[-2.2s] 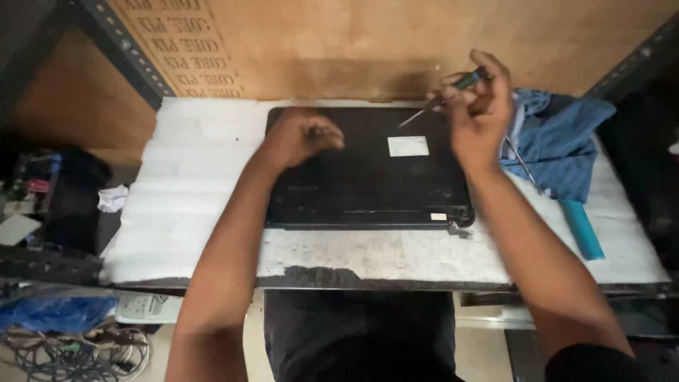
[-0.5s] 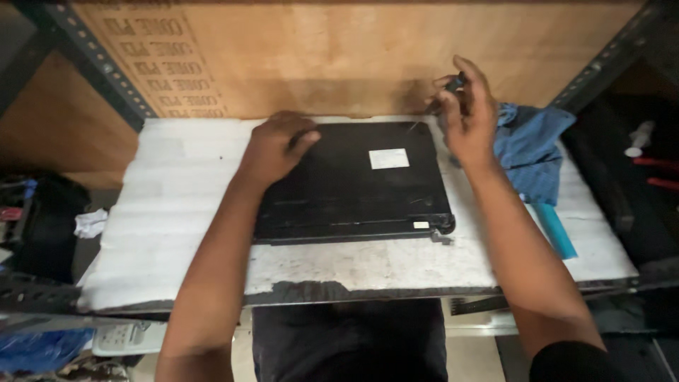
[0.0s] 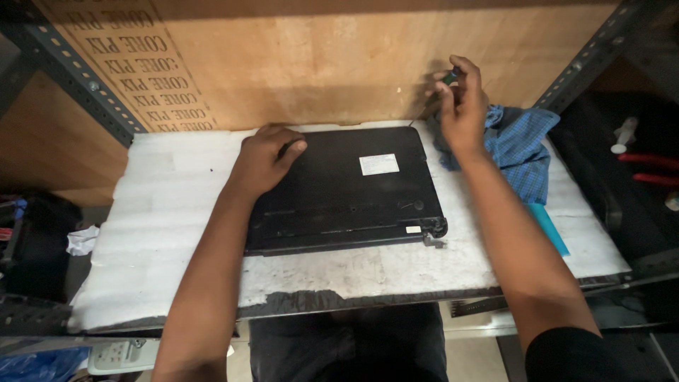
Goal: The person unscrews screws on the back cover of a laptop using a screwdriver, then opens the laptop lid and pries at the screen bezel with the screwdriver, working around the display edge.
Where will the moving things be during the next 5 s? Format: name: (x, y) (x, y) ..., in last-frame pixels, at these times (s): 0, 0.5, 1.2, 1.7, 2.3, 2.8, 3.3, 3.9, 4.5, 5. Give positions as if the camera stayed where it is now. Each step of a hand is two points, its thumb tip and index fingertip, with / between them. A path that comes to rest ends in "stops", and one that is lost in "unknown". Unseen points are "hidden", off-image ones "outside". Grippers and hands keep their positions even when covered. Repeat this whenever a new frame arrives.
dark-handled screwdriver: (437, 94) (429, 92) (425, 95) (420, 92) (422, 90) (420, 90) (416, 86) (414, 92) (424, 92) (420, 96)
left hand: (304, 145)/(301, 139) (306, 146)/(302, 142) (303, 144)/(300, 140) (303, 142)/(301, 138) (305, 142)/(302, 137) (305, 141)/(301, 139) (204, 169)/(202, 163) (223, 158)/(224, 146) (323, 174)/(333, 169) (329, 172)/(338, 169)
right hand: (445, 84)/(454, 59) (429, 93)/(435, 54) (415, 99)/(428, 68) (411, 97)/(420, 59) (415, 102)/(426, 61) (414, 98)/(421, 59) (415, 92)/(418, 59) (416, 96)/(417, 67) (423, 94)/(433, 60) (418, 98)/(435, 67)

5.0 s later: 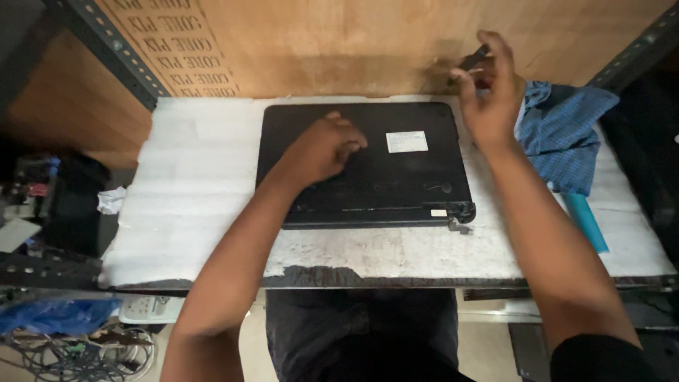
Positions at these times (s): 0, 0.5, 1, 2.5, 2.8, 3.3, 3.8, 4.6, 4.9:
dark-handled screwdriver: (463, 69) (411, 114) (407, 116) (377, 154) (378, 152) (384, 159) (387, 157) (377, 155) (376, 160)
left hand: (352, 149)/(361, 146) (369, 155)/(366, 140) (372, 157)/(367, 141) (320, 103)/(328, 116) (310, 98)/(320, 108) (324, 115)/(325, 110) (366, 254)/(381, 163) (385, 241)/(349, 170) (389, 234)/(351, 167)
right hand: (459, 71)/(485, 36) (414, 114)/(442, 74) (411, 118)/(435, 78) (382, 174)/(368, 141) (380, 164)/(371, 132) (379, 172)/(371, 143) (390, 157)/(375, 127) (375, 166)/(361, 141) (373, 170)/(360, 146)

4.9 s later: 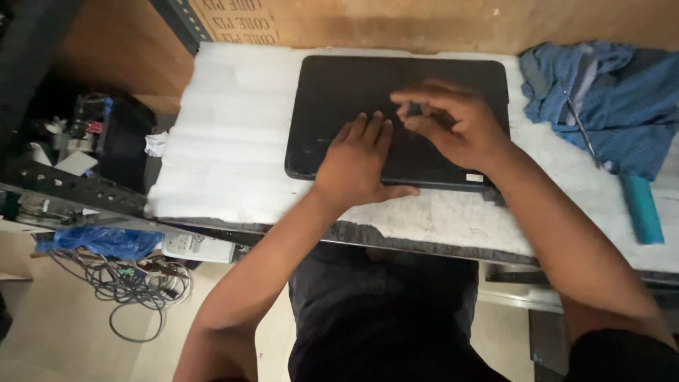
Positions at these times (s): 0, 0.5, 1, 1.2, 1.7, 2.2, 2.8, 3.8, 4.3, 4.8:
dark-handled screwdriver: (413, 110) (420, 108) (432, 104) (493, 39) (527, 72) (527, 125) (520, 119) (552, 68) (532, 68) (539, 60)
left hand: (416, 195)/(385, 121) (379, 134)/(376, 130) (260, 58)/(261, 58) (238, 86)/(244, 84) (341, 68)/(310, 47) (317, 69)/(305, 62) (359, 90)/(364, 89) (464, 115)/(462, 112) (470, 123)/(466, 118) (466, 95)/(467, 86)
right hand: (408, 123)/(397, 96) (423, 120)/(409, 93) (428, 113)/(419, 92) (493, 55)/(499, 25) (517, 72)/(525, 69) (492, 70)/(497, 49) (515, 112)/(516, 81) (565, 48)/(590, 11) (547, 62)/(578, 14) (547, 58)/(592, 9)

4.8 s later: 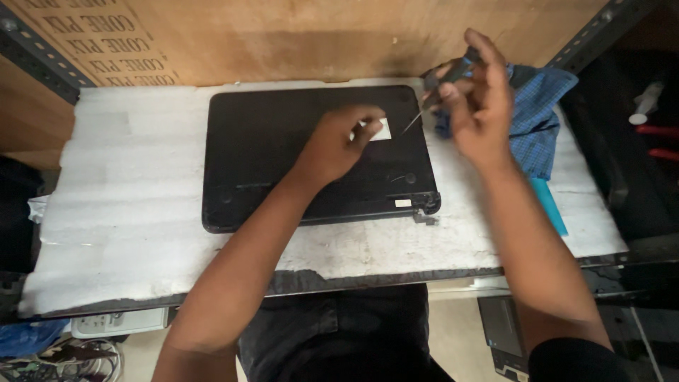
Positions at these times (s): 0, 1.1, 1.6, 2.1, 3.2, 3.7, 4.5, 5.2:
black laptop: (316, 157) (333, 148) (325, 140) (330, 139) (324, 139) (318, 143) (316, 145) (310, 156)
dark-handled screwdriver: (438, 92) (405, 105) (509, 89) (445, 144) (448, 135) (546, 92) (556, 81) (179, 28)
left hand: (380, 126)/(380, 116) (245, 81)/(226, 87) (191, 51)/(182, 63) (174, 36)/(163, 51) (75, 23)/(152, 29) (9, 63)/(122, 17) (37, 63)/(128, 16) (147, 38)/(187, 61)
right hand: (445, 86)/(474, 41) (417, 95)/(449, 58) (533, 84)/(588, 62) (464, 147)/(524, 120) (468, 134)/(527, 106) (565, 93)/(649, 72) (569, 93)/(648, 65) (201, 33)/outside

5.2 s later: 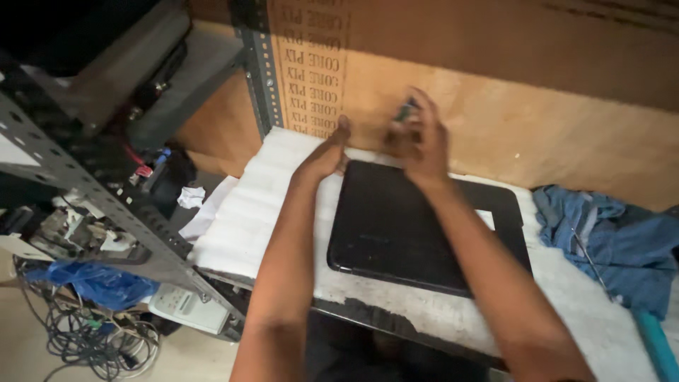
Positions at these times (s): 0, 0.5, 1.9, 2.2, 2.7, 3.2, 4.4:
dark-handled screwdriver: (401, 119) (365, 131) (362, 135) (363, 136) (361, 138) (360, 136) (363, 141)
left hand: (347, 114)/(355, 133) (352, 129)/(361, 151) (363, 144)/(366, 137) (370, 143)/(371, 130) (361, 130)/(376, 133) (358, 130)/(372, 131) (363, 133)/(377, 141)
right hand: (393, 122)/(412, 88) (373, 130)/(372, 98) (360, 132)/(358, 102) (356, 131)/(359, 106) (360, 131)/(357, 104) (362, 129)/(356, 99) (364, 139)/(359, 107)

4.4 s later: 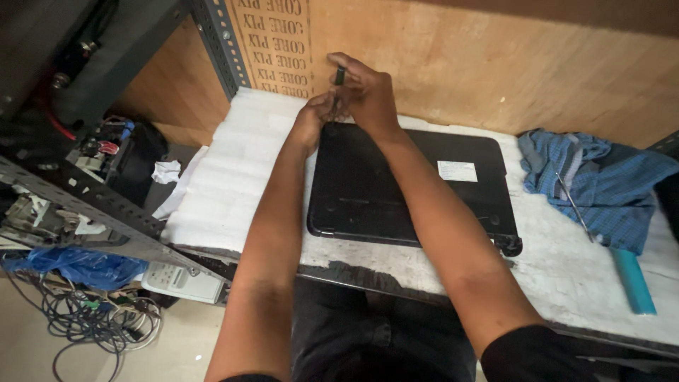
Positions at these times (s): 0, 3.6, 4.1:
dark-handled screwdriver: (337, 91) (524, 143) (522, 149)
left hand: (336, 82)/(352, 90) outside (340, 121)/(326, 113)
right hand: (338, 89)/(329, 52) (508, 147)/(515, 137) (495, 145)/(493, 139)

